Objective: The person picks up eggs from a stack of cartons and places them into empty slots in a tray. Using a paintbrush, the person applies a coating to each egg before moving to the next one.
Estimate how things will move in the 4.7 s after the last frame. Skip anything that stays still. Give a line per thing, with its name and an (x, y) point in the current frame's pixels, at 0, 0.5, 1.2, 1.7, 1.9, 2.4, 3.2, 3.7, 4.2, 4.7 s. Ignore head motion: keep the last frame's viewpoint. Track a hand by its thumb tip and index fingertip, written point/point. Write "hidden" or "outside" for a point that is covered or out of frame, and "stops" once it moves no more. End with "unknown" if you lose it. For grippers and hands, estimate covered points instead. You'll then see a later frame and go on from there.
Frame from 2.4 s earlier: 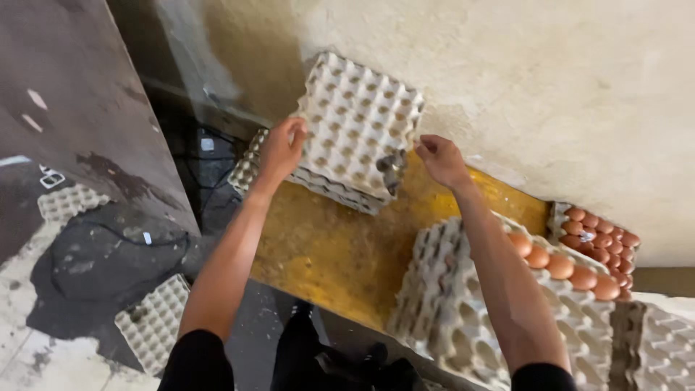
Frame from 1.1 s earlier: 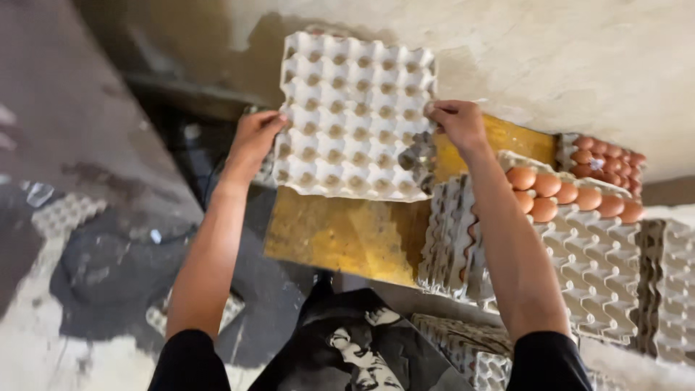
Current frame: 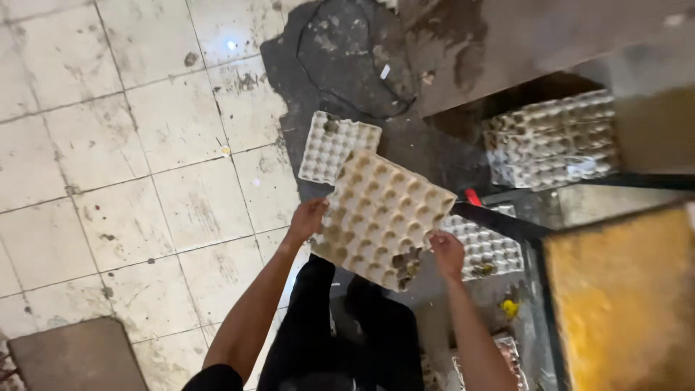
empty cardboard egg tray with a stained corner: (382, 219) (348, 149) (352, 152) (319, 125) stops
left hand: (328, 199)/(326, 200) (318, 144)/(310, 138) (317, 158)/(310, 150) (327, 196)/(328, 190) (317, 242)/(311, 244) (479, 282)/(473, 274) outside outside outside outside
right hand: (429, 234)/(434, 233) (375, 157)/(379, 153) (380, 157)/(382, 151) (389, 210)/(387, 210) (391, 337)/(393, 334) outside outside outside outside outside

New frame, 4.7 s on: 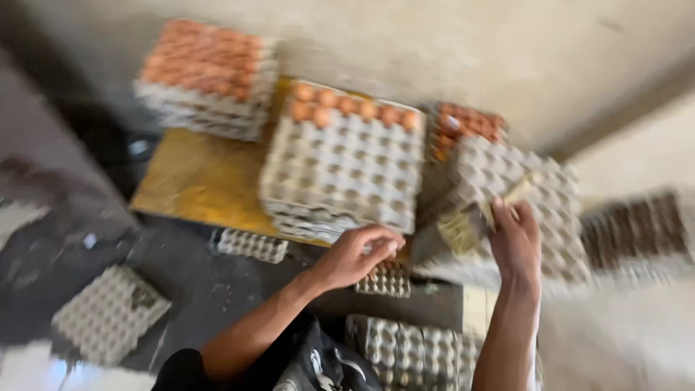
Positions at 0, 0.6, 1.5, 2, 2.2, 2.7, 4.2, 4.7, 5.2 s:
wooden-handled paintbrush: (489, 214) (312, 124) (280, 48) (297, 51) (296, 65) (277, 102) (317, 114) (296, 86) (281, 78)
brown egg: (253, 41) (253, 41) (283, 44) (242, 9) (223, 90) (238, 145) (266, 128) (251, 105) hidden
left hand: (397, 246)/(407, 242) (209, 170)/(223, 172) (286, 50)/(280, 45) outside/(245, 9) (215, 71)/(233, 84) (221, 125)/(242, 138) (256, 105)/(274, 113) (239, 88)/(254, 90) (243, 79)/(266, 75)
right hand: (501, 206)/(504, 207) (320, 122)/(318, 116) (274, 54)/(282, 48) (305, 45)/(312, 45) (306, 55)/(307, 61) (265, 116)/(281, 99) (299, 121)/(325, 109) (285, 88)/(300, 82) (266, 81)/(282, 72)

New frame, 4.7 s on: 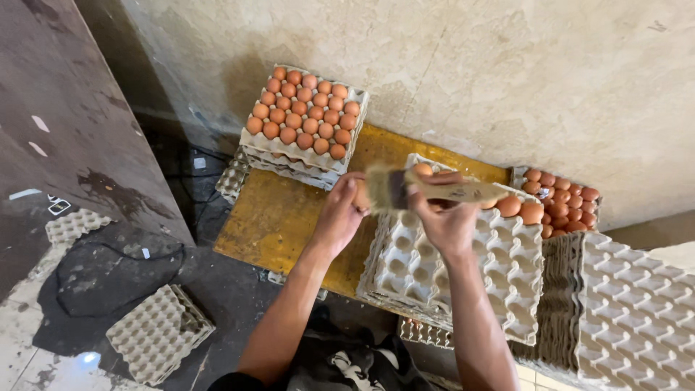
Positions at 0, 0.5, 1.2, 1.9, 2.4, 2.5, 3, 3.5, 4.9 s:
wooden-handled paintbrush: (426, 191) (415, 186) (445, 207) (471, 212) (435, 216) (434, 216) (572, 244) (596, 278) (505, 177)
brown egg: (362, 195) hidden hidden (396, 212) (363, 221) (369, 221) (449, 178) (465, 211) (457, 209)
left hand: (353, 180)/(364, 177) (357, 171)/(377, 162) (384, 166)/(403, 178) (389, 186)/(403, 189) (346, 195)/(369, 213) (356, 194)/(378, 214) (455, 198)/(459, 165) (454, 223)/(470, 209) (349, 107)/(348, 108)
right hand: (409, 189)/(425, 181) (395, 185)/(410, 174) (430, 201)/(454, 191) (458, 212)/(479, 201) (416, 220)/(430, 205) (417, 220)/(431, 202) (577, 236)/(587, 241) (621, 274)/(612, 282) (519, 172)/(516, 171)

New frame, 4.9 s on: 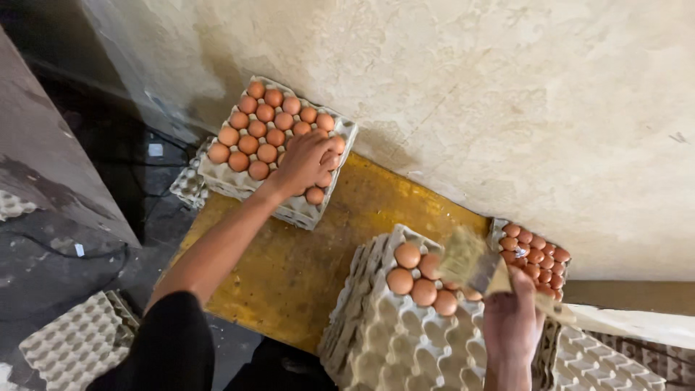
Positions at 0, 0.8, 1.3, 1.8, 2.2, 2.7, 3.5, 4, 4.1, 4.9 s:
wooden-handled paintbrush: (500, 277) (467, 247) (457, 332) outside outside outside outside outside outside outside
brown egg: (337, 143) (351, 139) (382, 197) (422, 271) (463, 347) (458, 342) (450, 336) (442, 334) (441, 334) (447, 336)
left hand: (334, 153)/(333, 153) (344, 126)/(347, 126) (402, 265)/(425, 282) (463, 350)/(480, 355) (484, 367)/(502, 357) (486, 355)/(501, 358) (474, 359)/(480, 353) (481, 354)/(495, 369) (454, 336)/(477, 356) (471, 352)/(486, 348)
right hand: (516, 275)/(513, 273) (477, 245)/(474, 248) (455, 335)/(463, 319) outside/(521, 384) outside outside outside outside outside outside

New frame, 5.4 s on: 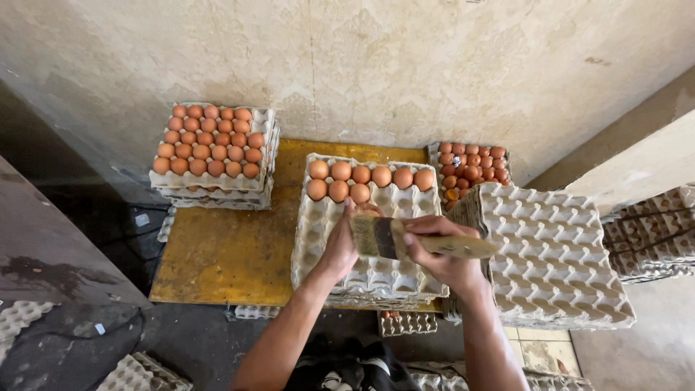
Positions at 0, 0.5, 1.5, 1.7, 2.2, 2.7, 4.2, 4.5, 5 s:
wooden-handled paintbrush: (415, 241) (440, 227) (412, 237) (439, 219) (420, 237) (450, 220) (495, 253) (478, 246) (381, 162)
brown egg: (368, 214) (365, 223) (361, 217) (360, 215) (363, 217) (367, 218) (379, 197) stops
left hand: (346, 198)/(382, 215) (353, 204)/(370, 211) (352, 198)/(373, 195) (346, 201)/(360, 199) (351, 202)/(371, 210) (361, 196)/(382, 199) (387, 208)/(386, 200) (392, 210)/(398, 185) (256, 165)/(252, 167)
right hand: (397, 241)/(406, 234) (423, 223)/(430, 220) (393, 234)/(403, 230) (433, 211)/(437, 212) (407, 231)/(414, 227) (440, 216)/(448, 214) (503, 244)/(502, 246) (487, 237)/(486, 242) (386, 152)/(382, 151)

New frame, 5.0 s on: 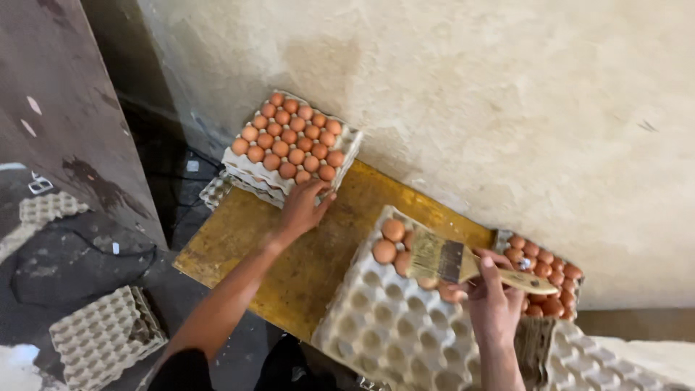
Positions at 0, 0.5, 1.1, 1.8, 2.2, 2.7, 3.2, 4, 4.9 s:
wooden-handled paintbrush: (474, 266) (405, 196) (419, 231) (512, 385) outside outside outside outside outside
brown egg: (336, 159) (337, 156) (338, 203) (398, 299) (448, 378) (437, 371) (446, 358) (437, 345) hidden
left hand: (335, 194)/(329, 192) (340, 167)/(332, 159) (337, 186)/(353, 206) (437, 304)/(435, 331) (453, 350)/(467, 361) (444, 346)/(452, 344) (428, 338)/(455, 376) (428, 331)/(450, 354) (422, 325)/(439, 345)
right hand: (486, 260)/(479, 254) (411, 188)/(408, 187) (422, 226)/(426, 220) (507, 386)/(515, 378) outside outside outside outside (484, 387)/(494, 379)

